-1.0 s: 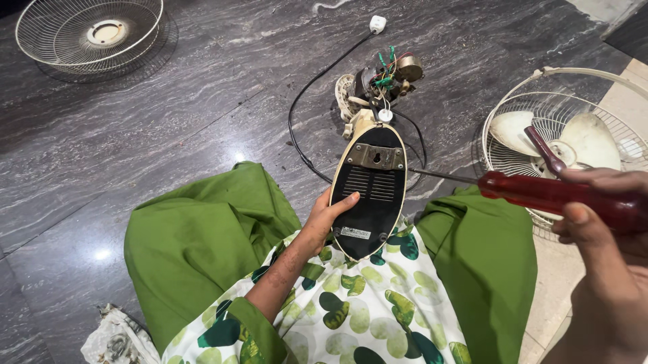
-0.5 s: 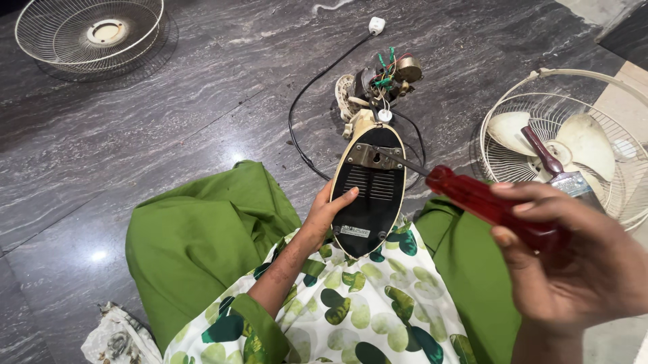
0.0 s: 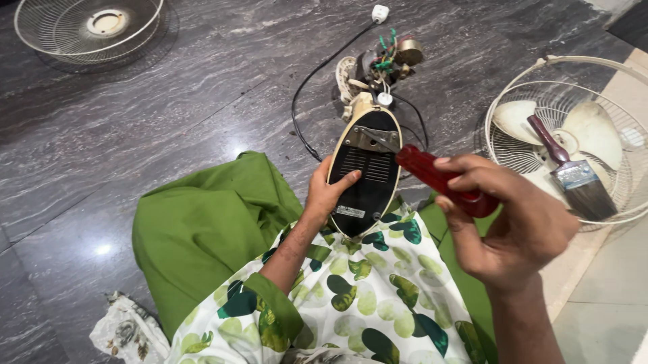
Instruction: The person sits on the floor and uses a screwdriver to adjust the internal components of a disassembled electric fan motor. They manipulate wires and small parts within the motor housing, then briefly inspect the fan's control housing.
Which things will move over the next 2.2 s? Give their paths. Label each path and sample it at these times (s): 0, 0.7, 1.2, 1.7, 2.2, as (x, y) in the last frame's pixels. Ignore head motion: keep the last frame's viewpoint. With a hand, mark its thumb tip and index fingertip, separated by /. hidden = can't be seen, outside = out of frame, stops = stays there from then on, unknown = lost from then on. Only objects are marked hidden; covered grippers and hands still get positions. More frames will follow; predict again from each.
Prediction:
red-handled screwdriver: (430, 171) (389, 147) (374, 178) (415, 133) (393, 143)
fan body with black oval base and exposed motor: (368, 150) (339, 123) stops
left hand: (359, 172)/(350, 159) (338, 147)/(329, 139) (341, 148)/(328, 140) (348, 153)/(325, 124) (345, 153)/(320, 121)
right hand: (443, 185)/(463, 175) (409, 173)/(407, 157) (392, 198)/(385, 172) (428, 152)/(421, 123) (412, 173)/(399, 137)

